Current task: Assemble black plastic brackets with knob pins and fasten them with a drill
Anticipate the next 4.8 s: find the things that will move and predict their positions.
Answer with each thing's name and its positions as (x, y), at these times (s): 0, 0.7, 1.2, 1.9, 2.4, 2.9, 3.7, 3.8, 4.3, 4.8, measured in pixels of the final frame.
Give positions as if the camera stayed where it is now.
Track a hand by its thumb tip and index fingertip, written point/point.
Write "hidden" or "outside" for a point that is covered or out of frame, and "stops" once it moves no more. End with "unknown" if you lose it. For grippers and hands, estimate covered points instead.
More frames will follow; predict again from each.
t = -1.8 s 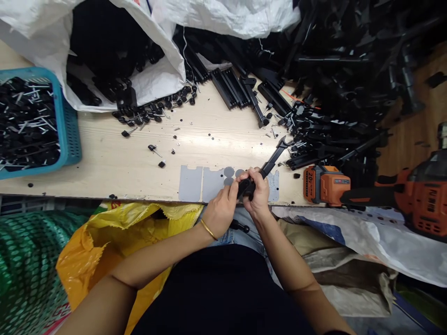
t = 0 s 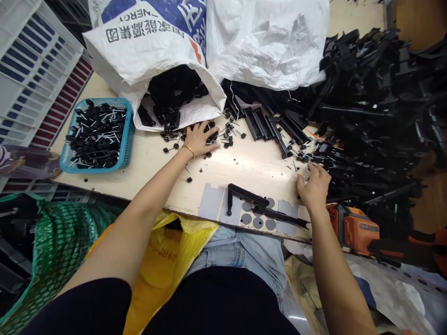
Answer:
black hinged bracket assembly: (260, 202) (260, 202) (260, 202) (253, 199) (257, 201) (254, 200) (258, 198) (258, 203) (247, 219) (248, 268)
black knob pin: hidden (207, 163) (216, 165) (227, 182) (227, 185) hidden hidden hidden hidden hidden
bunch of black knob pins: (208, 138) (199, 156) stops
left hand: (220, 145)/(218, 129) (207, 163)/(210, 159) (219, 168)/(219, 161) (230, 186)/(230, 180) (229, 188)/(232, 184) (229, 191)/(233, 177) (233, 216)/(249, 193) (237, 221)/(258, 199) (244, 219)/(255, 208) (250, 302)/(261, 249)
right hand: (298, 175)/(307, 164) (312, 179)/(312, 173) (289, 202)/(288, 201) (273, 206)/(263, 211) (273, 203)/(270, 209) (263, 204)/(255, 194) (267, 210)/(263, 194) (264, 212)/(262, 194) (260, 232)/(267, 233) (258, 286)/(268, 285)

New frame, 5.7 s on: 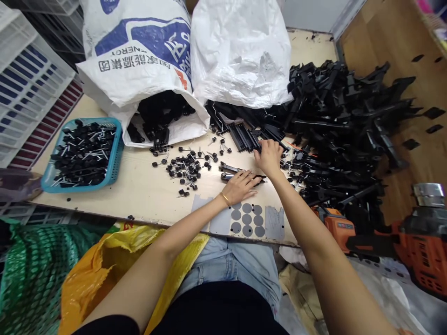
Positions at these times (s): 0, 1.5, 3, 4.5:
black plastic channel piece: (253, 139) (253, 221) (255, 206) (250, 210)
short black link arm: hidden (222, 201) (233, 205) (240, 204)
left hand: (257, 191)/(260, 177) (229, 201)/(227, 198) (232, 211)/(238, 199) (240, 204)/(241, 196)
right hand: (256, 149)/(258, 141) (259, 207)/(272, 207) (251, 205)/(252, 198) (245, 210)/(243, 202)

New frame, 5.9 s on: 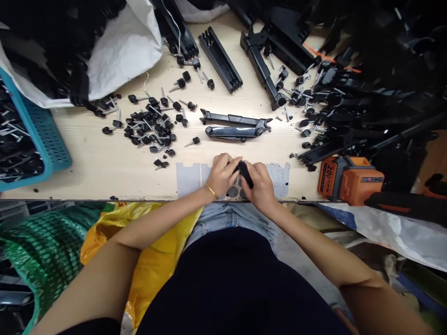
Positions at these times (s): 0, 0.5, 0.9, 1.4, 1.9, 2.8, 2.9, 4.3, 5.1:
black plastic channel piece: (246, 175) (247, 174) (230, 170) (228, 164) (230, 185) (238, 212) (240, 209) (233, 211) (237, 204)
short black link arm: (235, 168) (235, 170) (206, 168) (201, 167) (231, 225) (239, 258) (243, 256) (235, 250) (233, 245)
long black forked arm: hidden hidden hidden outside (284, 177) (270, 168) (268, 167) (277, 169) (284, 168)
left hand: (242, 170)/(245, 160) (233, 167)/(237, 158) (233, 177)/(244, 168) (231, 165)/(236, 161) (237, 186)/(236, 183) (241, 205)/(241, 197) (241, 205)/(241, 197) (241, 207)/(242, 202) (235, 203)/(236, 199)
right hand: (244, 177)/(239, 161) (242, 177)/(239, 164) (323, 68)/(341, 67) unknown

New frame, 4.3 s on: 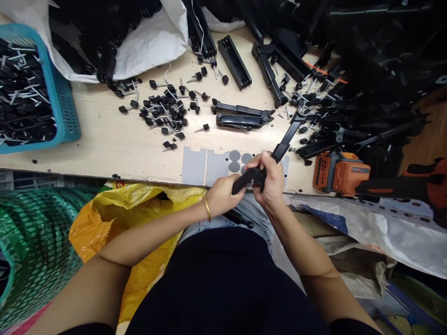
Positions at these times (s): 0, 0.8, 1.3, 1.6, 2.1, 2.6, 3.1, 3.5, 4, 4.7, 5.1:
black plastic channel piece: (241, 183) (245, 178) (236, 160) (229, 158) (235, 158) (234, 152) (234, 152) (234, 153) (235, 152) stops
short black link arm: (241, 219) (239, 215) (213, 182) (213, 178) (214, 173) (215, 167) (215, 167) (216, 169) (217, 169) (218, 173) (218, 174)
long black forked arm: (282, 149) (288, 148) (273, 162) (266, 165) (271, 162) stops
black knob pin: (204, 128) (204, 128) (204, 128) (204, 128) (204, 128) (207, 125) (203, 140) (208, 150) hidden hidden hidden
black knob pin: hidden hidden hidden hidden hidden hidden hidden hidden (299, 94) (263, 151) (256, 157)
black angled bracket arm: (269, 74) (269, 74) (269, 74) (269, 74) (269, 74) (269, 74) (269, 74) (269, 74) (276, 68) stops
left hand: (245, 188)/(246, 185) (239, 185)/(241, 181) (231, 167)/(231, 162) (237, 163)/(242, 154) (240, 163)/(243, 152) (209, 129)/(214, 123) (207, 145)/(202, 138) (213, 153)/(215, 151) (212, 151)/(214, 148) (231, 164)/(235, 147) (228, 162)/(233, 146)
right hand: (264, 148)/(263, 166) (268, 148)/(263, 164) (262, 166)/(261, 178) (250, 173)/(250, 157) (257, 159)/(254, 153) (297, 92)/(296, 90) (290, 129)/(288, 125) (287, 115)/(287, 103) (298, 98)/(297, 85) (264, 150)/(267, 150) (260, 157)/(257, 157)

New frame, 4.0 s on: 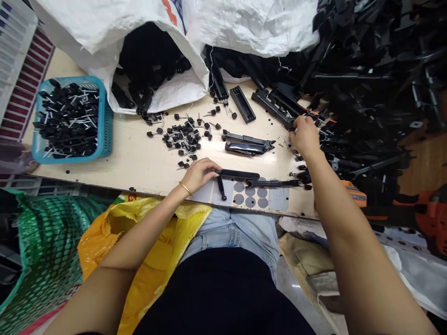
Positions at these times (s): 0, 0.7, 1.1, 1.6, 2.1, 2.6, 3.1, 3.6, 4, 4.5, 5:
black plastic channel piece: (239, 174) (241, 176) (241, 176) (243, 176) (231, 199) (223, 211) (229, 260) (255, 241) (242, 164) (241, 159) (241, 159)
long black forked arm: (275, 183) (274, 182) (273, 183) (267, 185) (256, 212) (248, 227) (263, 272) (281, 245) (245, 156) (244, 152) (244, 152)
black plastic channel piece: (242, 104) (242, 104) (242, 104) (242, 104) (242, 104) (242, 104) (242, 104) (242, 104) (242, 104) (272, 134) (241, 188)
black knob pin: (293, 129) (263, 175) (257, 179) hidden hidden hidden hidden hidden hidden hidden hidden
left hand: (218, 172)/(220, 169) (235, 185)/(238, 170) (232, 183)/(237, 169) (232, 194)/(238, 171) (216, 242)/(245, 199) (225, 225)/(241, 198) (239, 280)/(243, 246) (280, 264)/(274, 219) (266, 182)/(269, 162) (162, 96)/(151, 94) (195, 168)/(190, 158)
right hand: (293, 132)/(291, 122) (265, 174)/(267, 174) (261, 179)/(258, 179) (260, 186)/(260, 181) (247, 218)/(248, 208) (242, 232)/(240, 226) (246, 287)/(265, 276) (252, 179)/(242, 176) (258, 111)/(259, 109) (279, 146)/(277, 141) (252, 188)/(244, 177)

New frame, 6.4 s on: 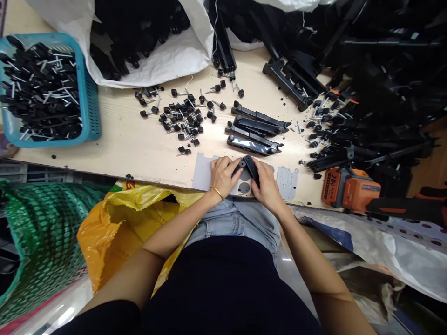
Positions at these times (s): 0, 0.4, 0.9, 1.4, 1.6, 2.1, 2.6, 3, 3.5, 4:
black plastic channel piece: (251, 169) (255, 179) stops
short black link arm: (238, 167) (242, 169) (242, 173) (242, 172) (244, 172) (244, 171) (245, 172) (245, 174) (246, 171) (241, 172)
left hand: (242, 168)/(242, 159) (244, 169)/(245, 161) (244, 173)/(245, 165) (245, 173)/(247, 166) (243, 172)/(246, 165) (245, 174)/(247, 167) (246, 174)/(245, 166) (245, 175)/(246, 169) (246, 173)/(248, 170) (248, 173)/(248, 166)
right hand: (253, 180)/(250, 158) (253, 188)/(253, 169) (251, 186)/(254, 162) stops

